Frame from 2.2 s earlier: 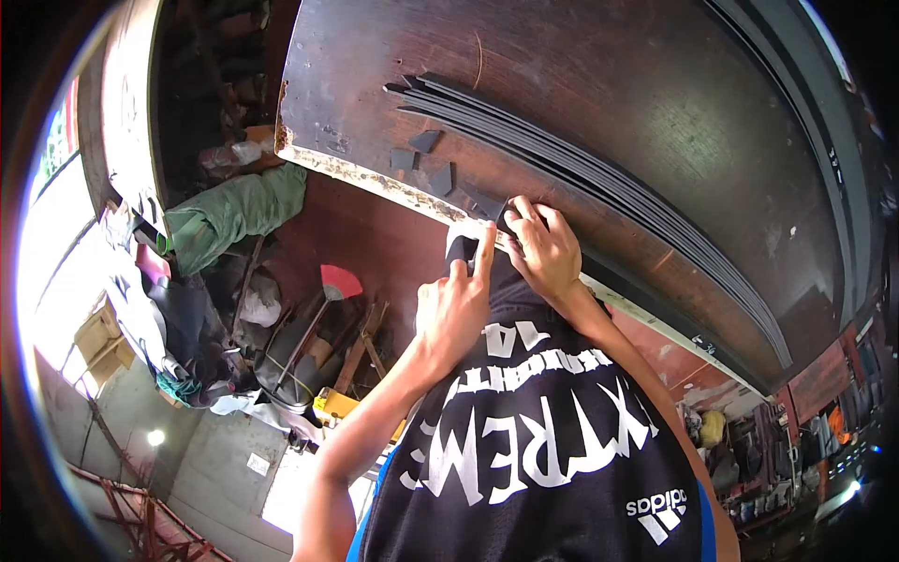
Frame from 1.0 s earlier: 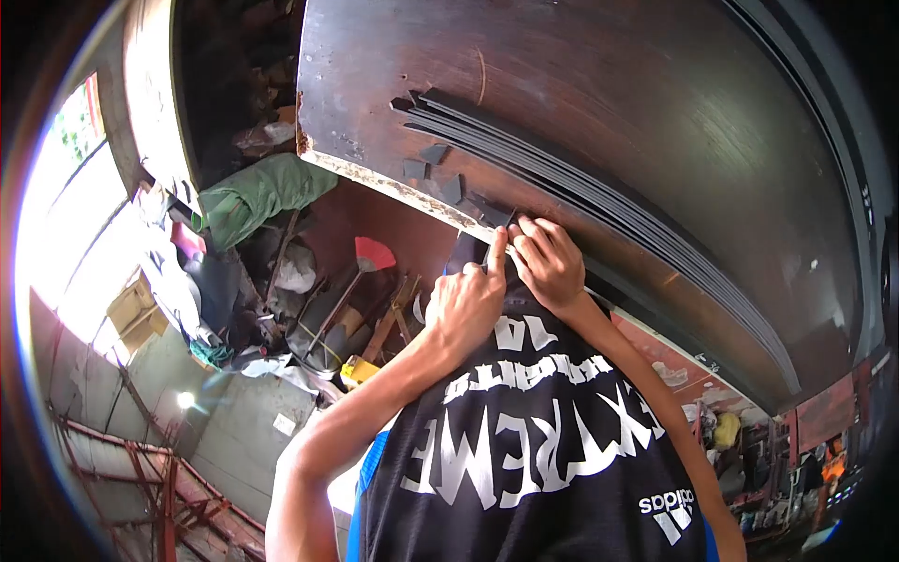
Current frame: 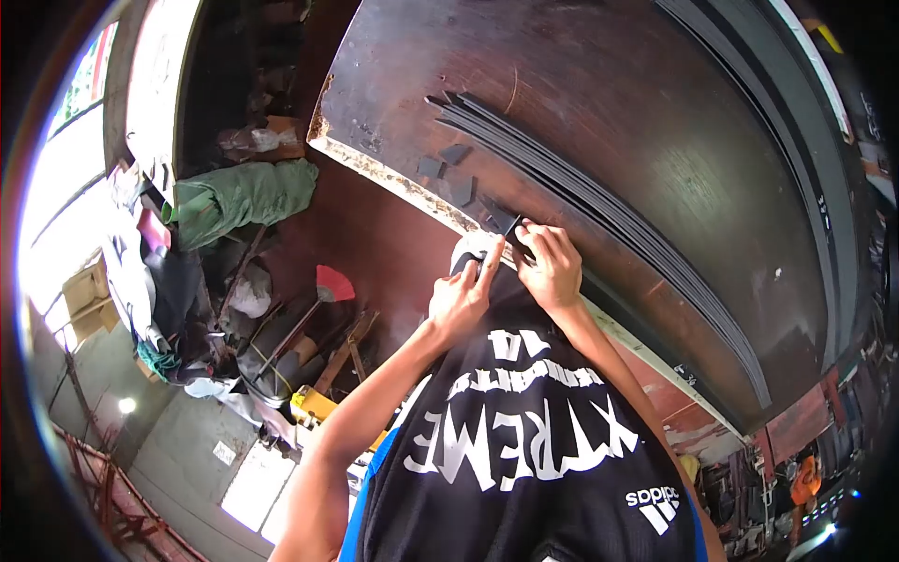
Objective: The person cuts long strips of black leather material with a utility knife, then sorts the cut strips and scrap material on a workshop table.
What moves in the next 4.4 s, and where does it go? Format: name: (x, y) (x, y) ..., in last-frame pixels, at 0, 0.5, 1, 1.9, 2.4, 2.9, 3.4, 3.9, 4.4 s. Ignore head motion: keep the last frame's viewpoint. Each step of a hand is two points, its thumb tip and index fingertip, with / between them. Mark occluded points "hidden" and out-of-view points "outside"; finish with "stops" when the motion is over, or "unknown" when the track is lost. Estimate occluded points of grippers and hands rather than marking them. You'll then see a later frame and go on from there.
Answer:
utility knife: (500, 244) (496, 252) (501, 246) (496, 255) (497, 247) (459, 237) (446, 229) (497, 244) (502, 243)
left hand: (478, 286)/(500, 239) (473, 291)/(493, 237) (484, 287)/(498, 232) (477, 291)/(493, 240) (470, 296)/(492, 244) (432, 275)/(459, 229) (427, 268)/(447, 216) (480, 286)/(493, 234) (479, 284)/(500, 229)

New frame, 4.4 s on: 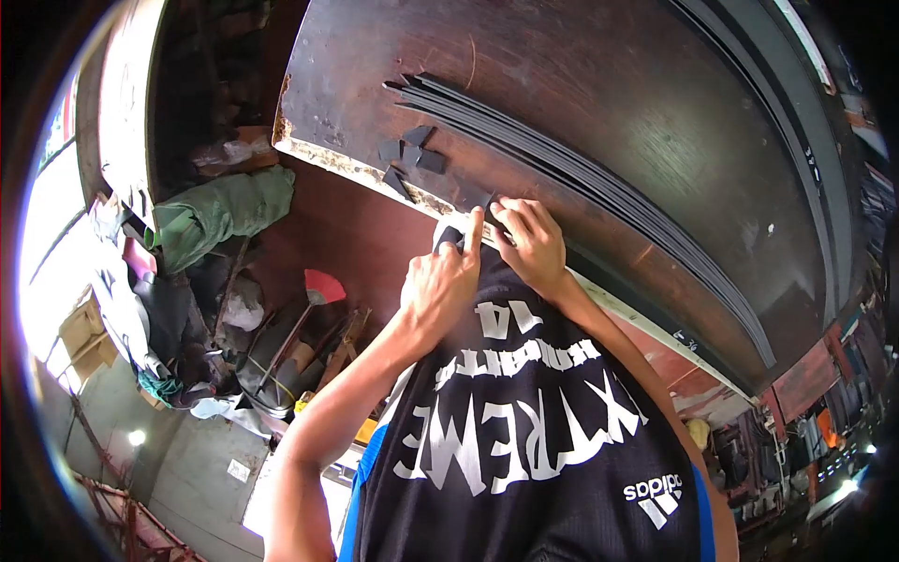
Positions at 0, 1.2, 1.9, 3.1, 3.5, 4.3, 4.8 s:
stack of black leather strips marked L 36: (608, 281) (610, 269) (607, 254) (604, 270) (608, 267) (611, 254) (613, 262)
left hand: (459, 267)/(474, 208) (462, 258)/(455, 255) (467, 257)/(460, 253) (460, 277)/(457, 226) stops

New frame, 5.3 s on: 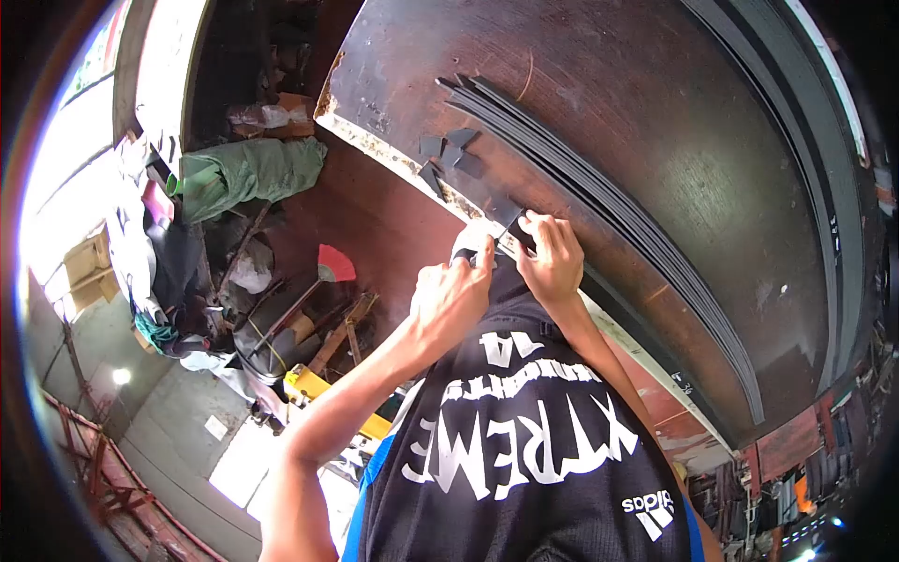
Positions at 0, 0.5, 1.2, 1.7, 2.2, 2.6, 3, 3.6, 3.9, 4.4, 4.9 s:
utility knife: (497, 242) (502, 237) (492, 244) (494, 243) (488, 245) (468, 237) (465, 223) (498, 236) stops
stack of black leather strips marked L 36: (618, 312) (620, 304) (611, 318) (613, 318) (613, 317) (601, 317) (608, 319) (614, 314) (619, 309) (620, 301) (620, 301)
left hand: (471, 279)/(483, 236) (481, 282)/(480, 240) (476, 278)/(483, 244) (472, 286)/(470, 250) (466, 275)/(477, 241) (446, 251)/(456, 225) (450, 248)/(457, 218) (478, 268)/(487, 230) (478, 269)/(490, 231) (487, 270)/(492, 228) (485, 272)/(493, 225)

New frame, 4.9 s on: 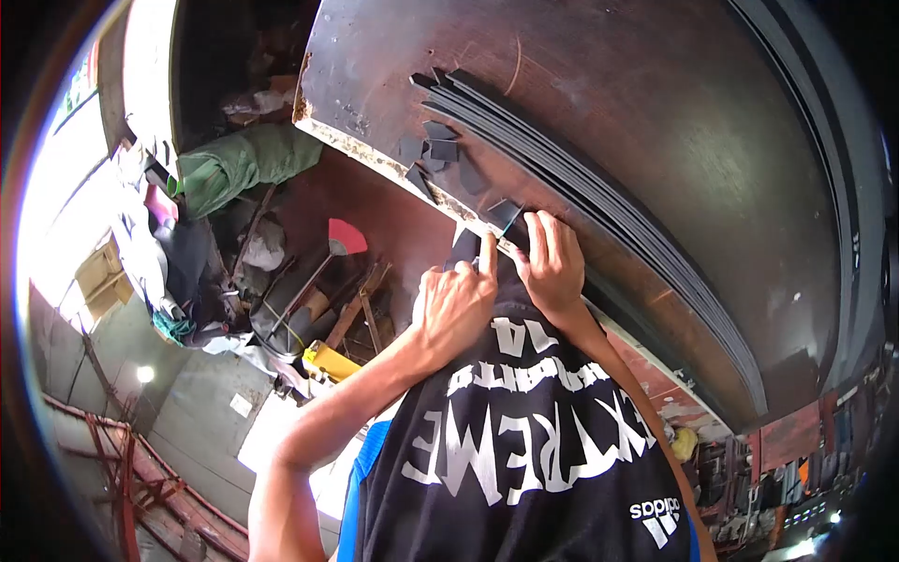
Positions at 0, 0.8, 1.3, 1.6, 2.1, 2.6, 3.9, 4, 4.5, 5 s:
left hand: (477, 284)/(484, 233) (477, 284)/(482, 234) (471, 281)/(481, 232) (472, 279)/(483, 238) (471, 290)/(479, 239) (475, 275)/(484, 236) (476, 278)/(482, 237) (475, 275)/(481, 240) (473, 281)/(477, 251) (475, 294)/(478, 241)

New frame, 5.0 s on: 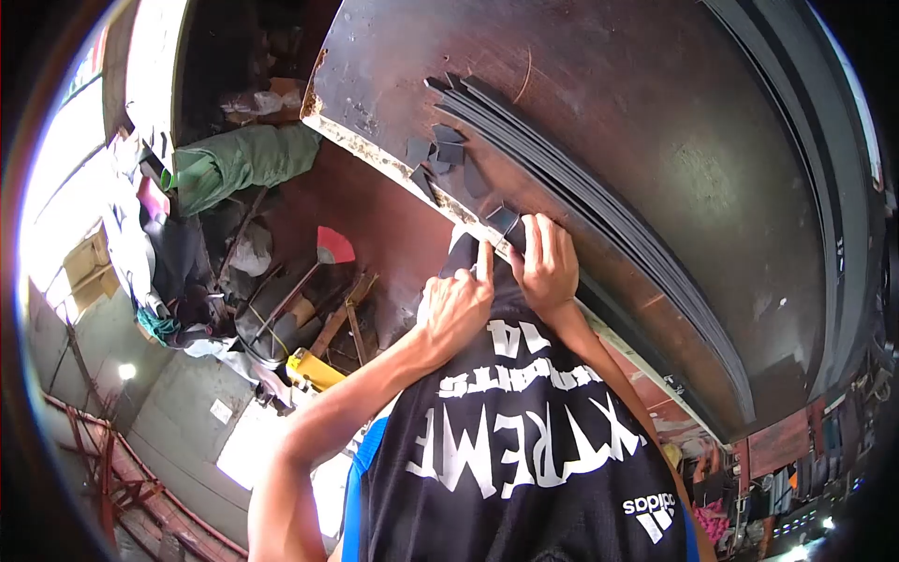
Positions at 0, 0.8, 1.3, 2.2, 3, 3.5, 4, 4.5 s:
utility knife: (493, 247) (491, 248) (493, 244) (491, 246) (486, 259) (488, 252) (456, 245) (462, 243)
stack of black leather strips marked L 36: (612, 313) (611, 322) (614, 313) (611, 320) (596, 328) (604, 322) (595, 332) (592, 339)
left hand: (474, 295)/(479, 243) (474, 281)/(481, 250) (475, 279)/(483, 239) (475, 282)/(479, 240) (476, 286)/(471, 258) (474, 288)/(476, 249) (433, 248)/(446, 232) (446, 259)/(454, 237)

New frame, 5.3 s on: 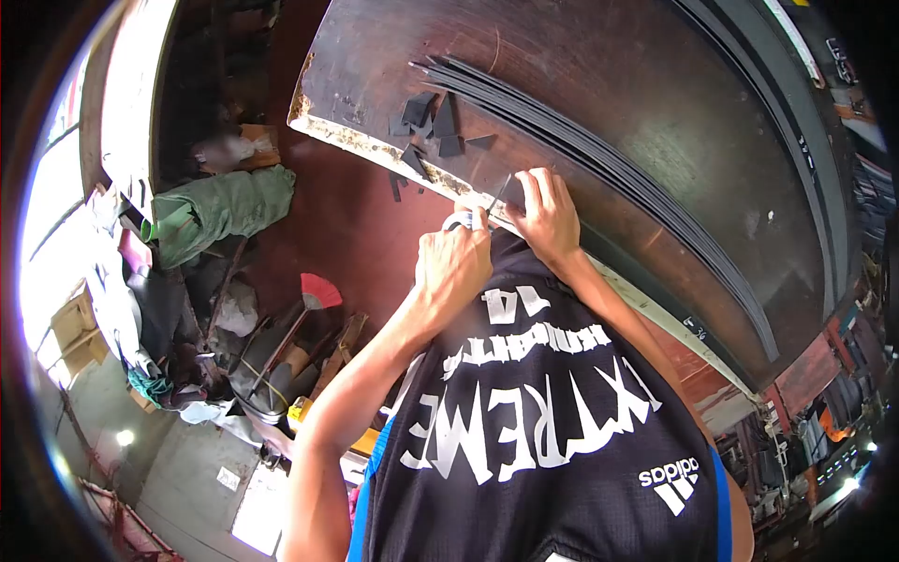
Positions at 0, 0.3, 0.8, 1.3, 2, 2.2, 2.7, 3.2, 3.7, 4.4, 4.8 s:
utility knife: (486, 212) (490, 215) (465, 191) (479, 205) (491, 216) (493, 212) (444, 178) (412, 120) outside (413, 15) (394, 21)
stack of black leather strips marked L 36: (621, 261) (620, 257) (616, 266) (608, 269) (618, 265) (620, 263) (611, 270) (596, 283) (600, 275) (618, 267) (642, 282)
left hand: (475, 243)/(476, 213) (484, 249)/(477, 210) (445, 216)/(450, 197) (455, 238)/(455, 217) (479, 252)/(471, 231) (490, 245)/(478, 222) (419, 192)/(434, 176) (363, 141)/(380, 117) (369, 41)/(365, 6) (411, 47)/(405, 3) (547, 225)/(585, 202)
right hand: (513, 206)/(520, 179) (510, 207)/(519, 174) (513, 201)/(520, 178) (514, 199)/(518, 179) (510, 205)/(521, 178) (512, 204)/(520, 178) (514, 200)/(520, 179) (519, 214)/(527, 190) (519, 201)/(529, 179) (569, 230)/(586, 217) (569, 240)/(587, 222)

